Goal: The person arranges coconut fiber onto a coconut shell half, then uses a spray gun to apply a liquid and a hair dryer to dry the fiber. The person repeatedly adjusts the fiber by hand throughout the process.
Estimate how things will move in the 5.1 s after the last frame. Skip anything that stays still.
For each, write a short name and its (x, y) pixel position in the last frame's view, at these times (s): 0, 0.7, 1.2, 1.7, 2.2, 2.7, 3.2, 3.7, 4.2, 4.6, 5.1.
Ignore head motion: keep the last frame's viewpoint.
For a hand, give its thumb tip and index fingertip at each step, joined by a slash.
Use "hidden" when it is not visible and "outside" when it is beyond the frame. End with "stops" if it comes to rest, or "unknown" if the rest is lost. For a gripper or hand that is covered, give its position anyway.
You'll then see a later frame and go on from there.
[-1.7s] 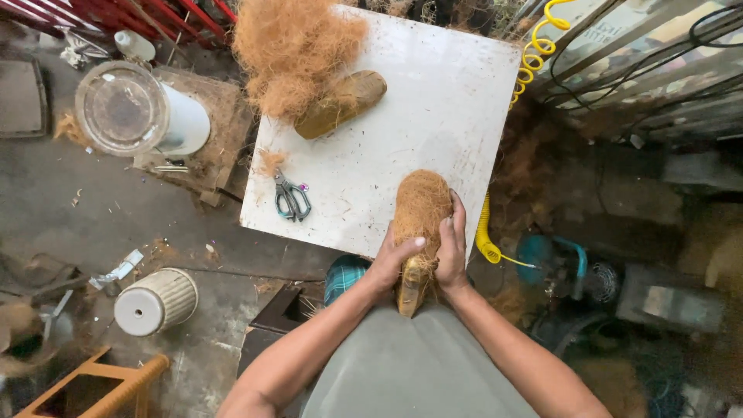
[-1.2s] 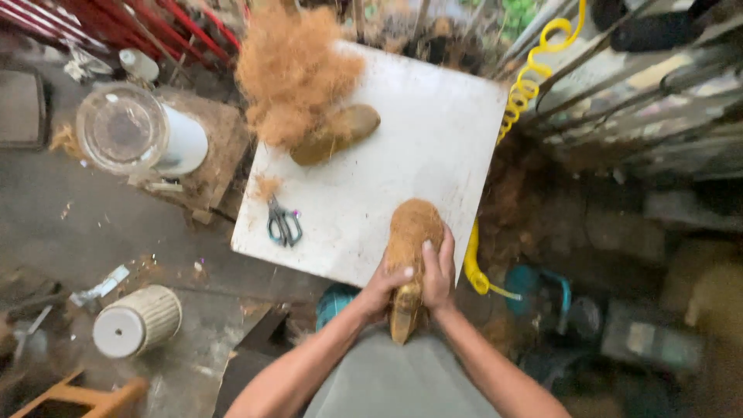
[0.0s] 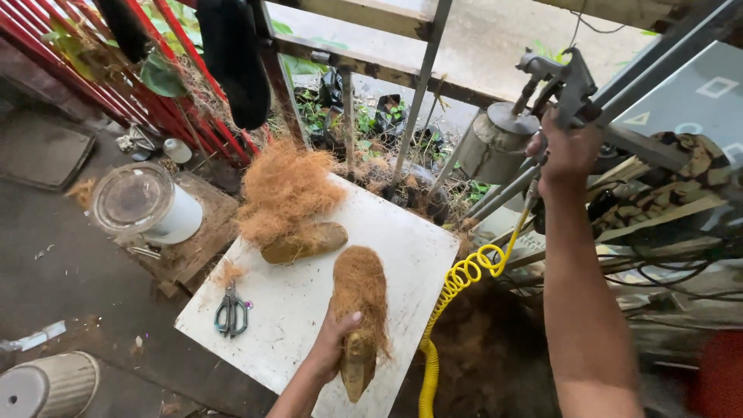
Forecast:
shoe-shaped mold covered in coconut fiber: (359, 311) (389, 243) (413, 235) (410, 241) (380, 290) (371, 296) stops
metal spray gun with yellow coiled hose: (532, 116) (518, 280) (486, 313) (476, 310) (496, 329) (510, 341) (535, 333) (515, 339) (508, 343) (521, 363) (524, 379)
left hand: (361, 313)/(355, 286) (399, 251)/(379, 228) (424, 246)/(400, 219) (423, 251)/(396, 223) (388, 287)/(369, 283) (376, 295)/(355, 292) (479, 377)/(484, 376) (489, 377)/(493, 382) (460, 379)/(453, 409) (492, 339)/(501, 323) (494, 344)/(488, 333)
right hand: (545, 110)/(548, 118) (530, 295)/(518, 309) (487, 328)/(491, 309) (481, 325)/(485, 306) (509, 340)/(509, 327) (536, 367)/(529, 354) (575, 375)/(560, 339) (558, 370)/(523, 341) (548, 383)/(533, 347) (561, 415)/(544, 368) outside/(521, 384)

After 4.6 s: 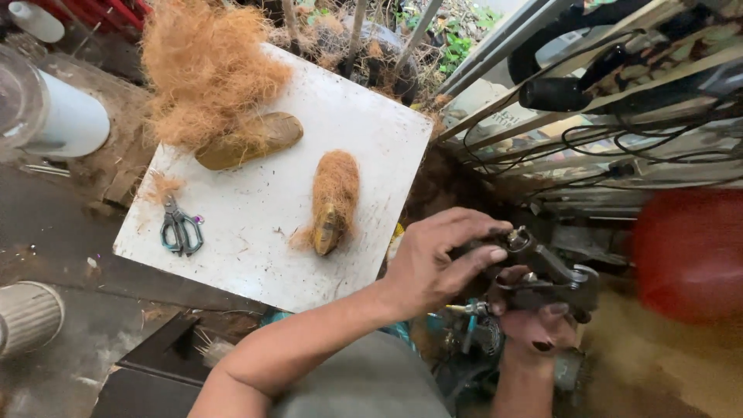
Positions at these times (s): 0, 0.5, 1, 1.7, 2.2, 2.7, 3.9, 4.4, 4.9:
shoe-shaped mold covered in coconut fiber: (333, 201) (333, 201) (333, 201) (333, 201) (333, 201) (333, 201) (334, 189) (373, 132) (407, 90)
metal spray gun with yellow coiled hose: (522, 265) (522, 278) (523, 298) (525, 300) (522, 294) (521, 293) (439, 248) (446, 223) (469, 205)
left hand: (502, 251)/(509, 229) (501, 254)/(495, 243) (509, 270)/(508, 262) (501, 271)/(506, 267) (498, 269)/(494, 265) (484, 260)/(484, 260) (345, 228)/(316, 213) (370, 183)/(354, 159) (387, 154)/(372, 113)
right hand: (554, 306)/(539, 261) (548, 313)/(511, 276) (571, 347)/(526, 282) (560, 334)/(528, 284) (550, 325)/(521, 296) (551, 324)/(527, 280) (451, 263)/(445, 279) (451, 237)/(446, 232) (476, 209)/(465, 210)

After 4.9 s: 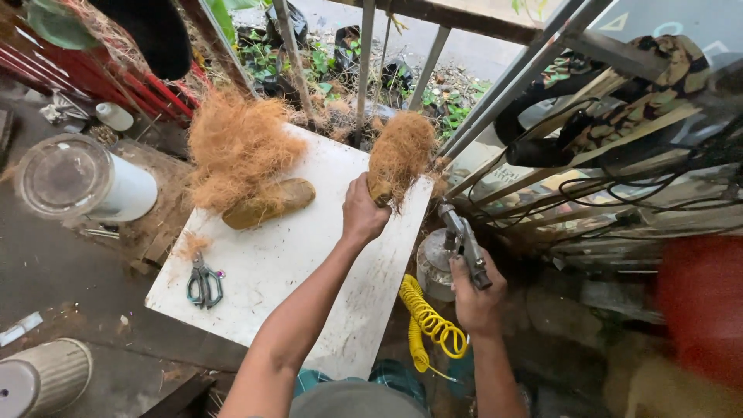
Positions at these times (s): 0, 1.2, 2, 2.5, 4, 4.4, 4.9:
shoe-shaped mold covered in coconut fiber: (398, 157) (373, 155) (361, 158) (357, 162) (357, 171) (349, 171) (349, 172)
metal spray gun with yellow coiled hose: (453, 253) (422, 225) (407, 207) (414, 208) (423, 214) (425, 220) (409, 221)
left hand: (384, 211)/(371, 177) (362, 206)/(342, 171) (347, 209)/(326, 172) (341, 217)/(324, 178) (349, 225)/(338, 190) (319, 201)/(315, 166) (314, 194)/(323, 158)
right hand: (458, 256)/(451, 258) (422, 223)/(424, 229) (408, 208)/(408, 216) (416, 203)/(414, 218) (429, 204)/(427, 222) (430, 211)/(428, 229) (408, 217)/(410, 227)

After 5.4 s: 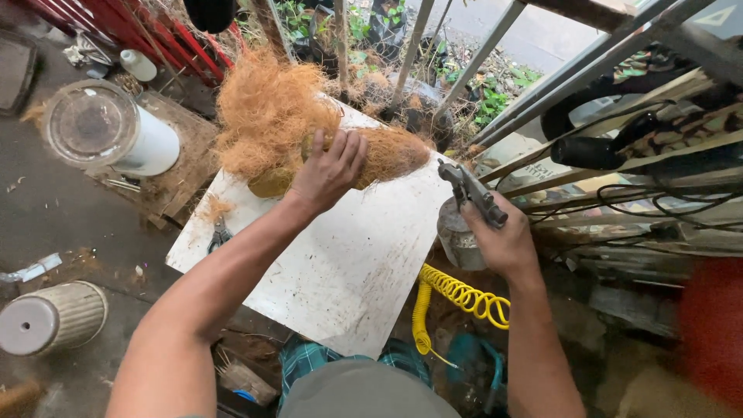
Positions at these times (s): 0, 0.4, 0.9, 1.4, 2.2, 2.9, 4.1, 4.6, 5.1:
shoe-shaped mold covered in coconut fiber: (374, 156) (373, 160) (371, 159) (387, 164) (377, 173) (366, 168) (383, 168) (391, 179) (383, 164)
metal spray gun with yellow coiled hose: (466, 211) (464, 210) (468, 221) (445, 218) (476, 220) (462, 233) (447, 257) (470, 232) (445, 258)
left hand: (349, 160)/(360, 137) (350, 161)/(360, 144) (345, 160)/(353, 140) (359, 171)/(377, 141) (336, 166)/(363, 169) (344, 216)/(359, 194) (358, 208)/(339, 206) (362, 225)/(376, 210) (367, 219)/(349, 175)
right hand: (467, 201)/(467, 217) (466, 202)/(469, 219) (473, 216)/(475, 229) (445, 216)/(444, 217) (489, 219)/(493, 241) (505, 226)/(492, 248) (478, 256)/(465, 272) (511, 233)/(488, 249) (468, 264)/(462, 279)

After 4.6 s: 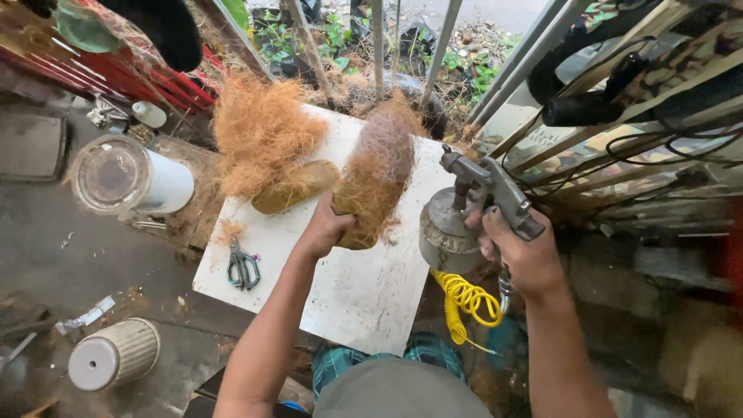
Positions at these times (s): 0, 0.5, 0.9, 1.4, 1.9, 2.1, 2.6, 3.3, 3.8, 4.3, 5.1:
shoe-shaped mold covered in coconut fiber: (375, 174) (365, 161) (373, 153) (373, 144) (372, 160) (363, 160) (338, 167) (341, 240) (351, 235) (369, 230) (373, 235)
metal spray gun with yellow coiled hose: (470, 212) (449, 244) (452, 224) (450, 217) (475, 195) (477, 193) (484, 166) outside outside outside outside
black hair dryer: (584, 108) (584, 108) (584, 108) (584, 108) (584, 108) (584, 108) (584, 108) hidden hidden (618, 80) (733, 47)
left hand: (355, 222)/(366, 206) (358, 216)/(336, 178) (364, 218)/(347, 180) (358, 208)/(342, 166) (345, 205)/(337, 166) (326, 197)/(329, 164) (347, 218)/(329, 188) (354, 282)/(324, 260) (363, 277)/(334, 257) (379, 273)/(351, 248) (378, 280)/(357, 256)
right hand: (490, 205)/(472, 225) (458, 243)/(456, 259) (458, 225)/(458, 244) (452, 224)/(450, 232) (484, 195)/(480, 214) (485, 192)/(485, 215) (491, 156)/(498, 153) outside outside (633, 83)/(611, 74) outside

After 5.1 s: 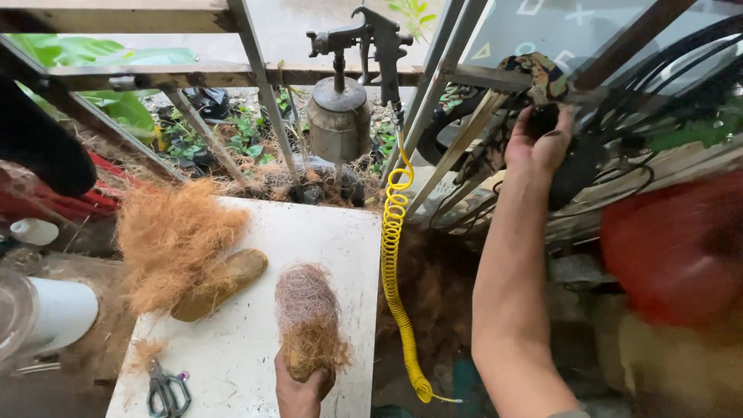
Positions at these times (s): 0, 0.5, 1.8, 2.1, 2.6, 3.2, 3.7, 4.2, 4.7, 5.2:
shoe-shaped mold covered in coconut fiber: (309, 322) (275, 311) (273, 322) (274, 324) (273, 327) (275, 327) (270, 335) (280, 327) (281, 327) (273, 322)
black hair dryer: (541, 120) (429, 244) (333, 308) (325, 310) (317, 309) (315, 306) (291, 322) (312, 300) (312, 309) (345, 284)
left hand: (321, 369)/(297, 348) (285, 360)/(255, 330) (270, 387)/(245, 342) (271, 388)/(246, 343) (271, 391)/(246, 346) (273, 387)/(244, 346) (267, 387)/(242, 346) (271, 390)/(244, 343) (268, 390)/(246, 341) (262, 388)/(238, 341)
right hand: (569, 108)/(560, 107) (403, 300)/(409, 292) (318, 393)/(323, 359) (313, 399)/(318, 365) (306, 399)/(312, 359) (305, 396)/(311, 357) (292, 409)/(298, 368) (308, 386)/(307, 353) (311, 393)/(310, 362) (337, 367)/(338, 349)

